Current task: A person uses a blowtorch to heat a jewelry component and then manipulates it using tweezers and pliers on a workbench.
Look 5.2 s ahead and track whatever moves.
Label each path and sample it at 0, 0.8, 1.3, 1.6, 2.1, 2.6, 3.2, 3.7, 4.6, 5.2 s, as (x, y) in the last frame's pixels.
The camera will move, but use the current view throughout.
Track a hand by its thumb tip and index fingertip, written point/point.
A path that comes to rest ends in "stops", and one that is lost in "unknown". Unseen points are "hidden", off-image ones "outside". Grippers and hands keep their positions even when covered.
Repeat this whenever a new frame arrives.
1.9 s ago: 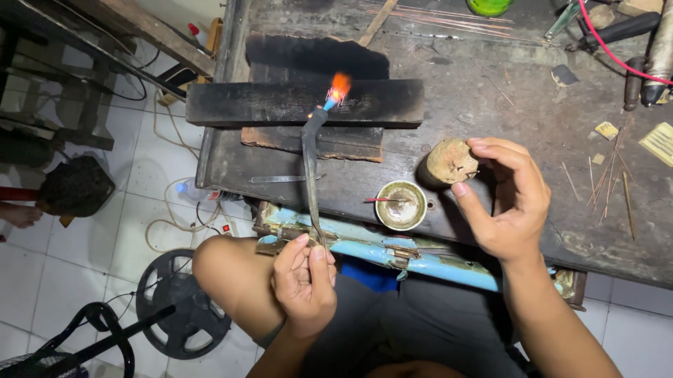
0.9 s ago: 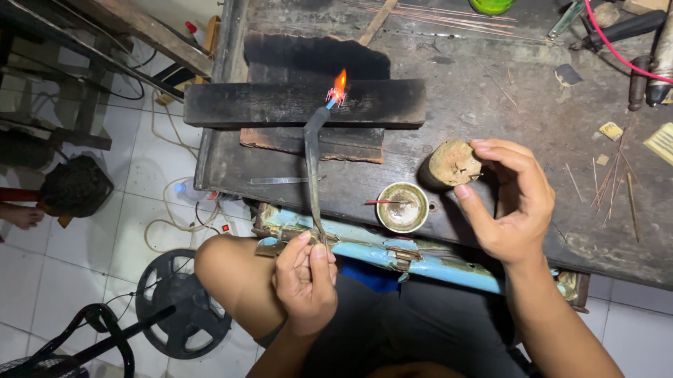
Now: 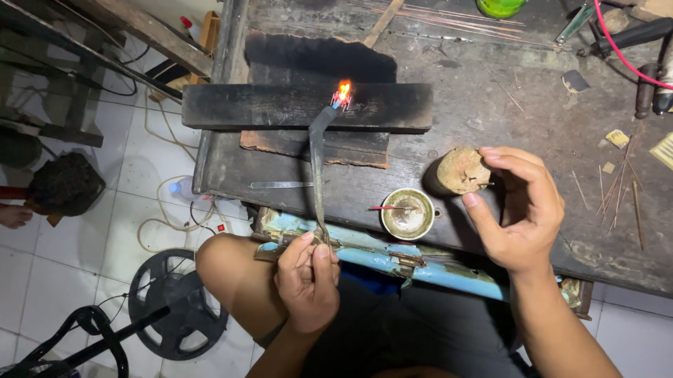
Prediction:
gas blowtorch with bent neck: (318, 176) (316, 179) (312, 189) (313, 191) (310, 192) (313, 187) (315, 179) (316, 189) (316, 188) (316, 183)
left hand: (322, 252)/(312, 236) (319, 254)/(309, 237) (316, 263)/(303, 246) (315, 264)/(303, 247) (314, 267)/(303, 251) (316, 261)/(305, 245) (316, 253)/(306, 235) (317, 265)/(304, 248) (315, 263)/(305, 245) (315, 256)/(306, 236)

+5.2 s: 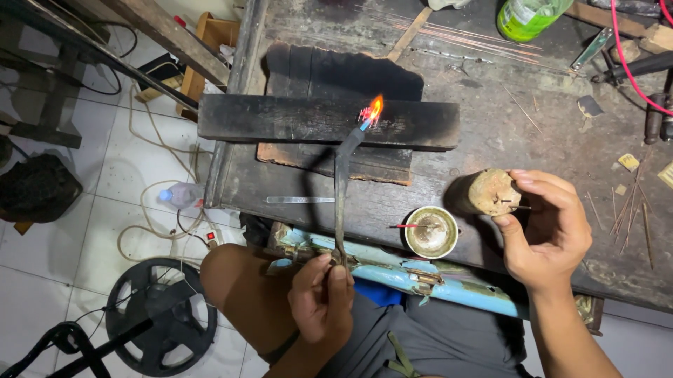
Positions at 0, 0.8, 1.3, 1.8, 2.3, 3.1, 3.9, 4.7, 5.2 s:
metal tweezers: (301, 200) (301, 200) (301, 200) (304, 205) (330, 159) (343, 113) stops
left hand: (339, 276)/(331, 256) (198, 78)/(202, 75) (167, 156)/(163, 155) (288, 207)/(289, 206) (311, 171)/(318, 163) (326, 103)/(332, 106) (323, 102)/(332, 105) stops

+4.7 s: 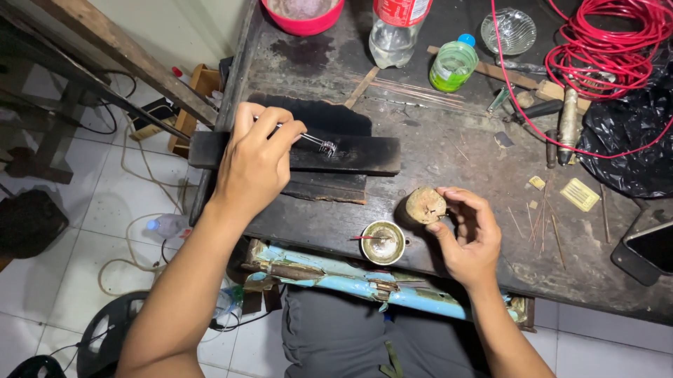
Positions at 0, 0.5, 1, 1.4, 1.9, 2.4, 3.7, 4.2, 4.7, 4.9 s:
small metal jewelry piece: (328, 148) (329, 150) (337, 116) outside (304, 1) (302, 5) hidden hidden (340, 90) (351, 132)
metal tweezers: (306, 136) (307, 138) (309, 107) (298, 44) outside (289, 3) hidden hidden (327, 101) (348, 218)
worn light-blue drawer: (384, 287) (384, 287) (384, 287) (384, 287) (384, 287) (384, 291) hidden (376, 312) (375, 327) (375, 327)
left hand: (291, 131)/(301, 134) (291, 130)/(301, 134) (288, 95)/(298, 104) outside outside outside outside outside (317, 99)/(311, 117) (336, 219)/(331, 236)
right hand: (432, 222)/(452, 197) (432, 222)/(453, 199) (433, 222)/(451, 199) (433, 221)/(451, 196) (433, 223)/(450, 198) (433, 313)/(438, 294) unknown

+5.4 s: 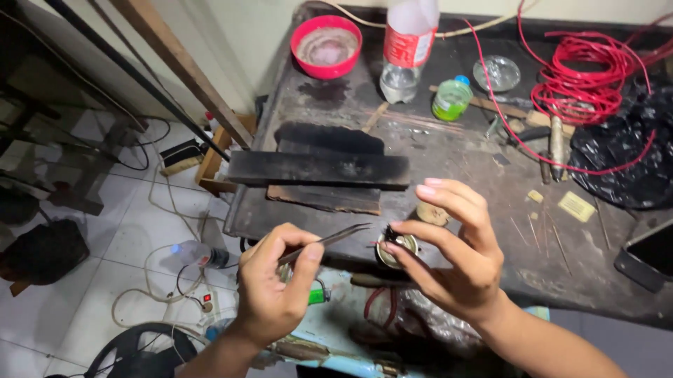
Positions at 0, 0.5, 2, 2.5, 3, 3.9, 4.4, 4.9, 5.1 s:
small metal jewelry piece: (392, 232) hidden (465, 239) (472, 247) (462, 254) (451, 261) (449, 265) stops
metal tweezers: (328, 240) (300, 227) (300, 221) stops
red-handled pliers: hidden hidden (434, 340) (458, 318) (449, 260) (432, 261) stops
left hand: (311, 245)/(314, 252) (293, 226)/(298, 222) (420, 338)/(418, 335) (446, 329)/(448, 326) (445, 270)/(456, 279) (429, 268)/(437, 273) (425, 274)/(436, 271) (423, 273)/(432, 271) (422, 272)/(430, 268)
right hand: (387, 244)/(398, 226) (494, 251)/(482, 248) (464, 245)/(472, 231) (469, 254)/(483, 243) (460, 262)/(477, 254) (443, 266)/(458, 270) (441, 269)/(458, 275) (440, 269)/(453, 275) (440, 269)/(451, 275)

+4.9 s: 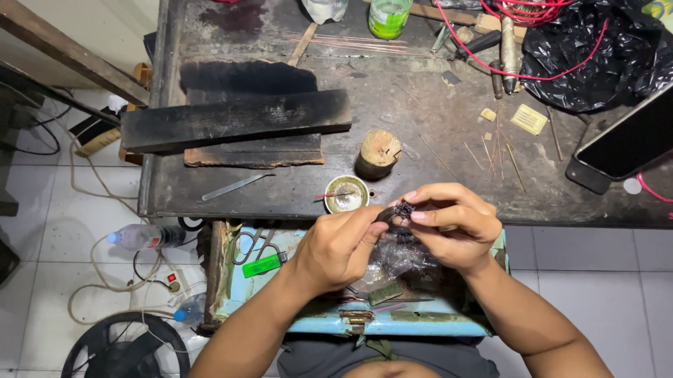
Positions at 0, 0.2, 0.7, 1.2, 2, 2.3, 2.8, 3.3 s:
small metal jewelry piece: (404, 210) (402, 210) (401, 214) (404, 219) (403, 209) (401, 217) (395, 223) (396, 223)
red-handled pliers: (383, 216) (381, 217) (380, 219) (383, 225) (392, 230) (392, 234) stops
left hand: (378, 225)/(389, 220) (377, 224)/(386, 218) (375, 226)/(387, 225) (378, 231)/(392, 225) (394, 239)/(402, 263) (395, 243)/(397, 267) (390, 246)/(391, 267) (393, 245)/(388, 268)
right hand: (397, 216)/(412, 221) (397, 216)/(409, 221) (394, 220)/(407, 222) (395, 225)/(412, 229) (409, 211)/(408, 198) (406, 214)/(402, 207) (401, 220)/(395, 213) (401, 219)/(395, 212)

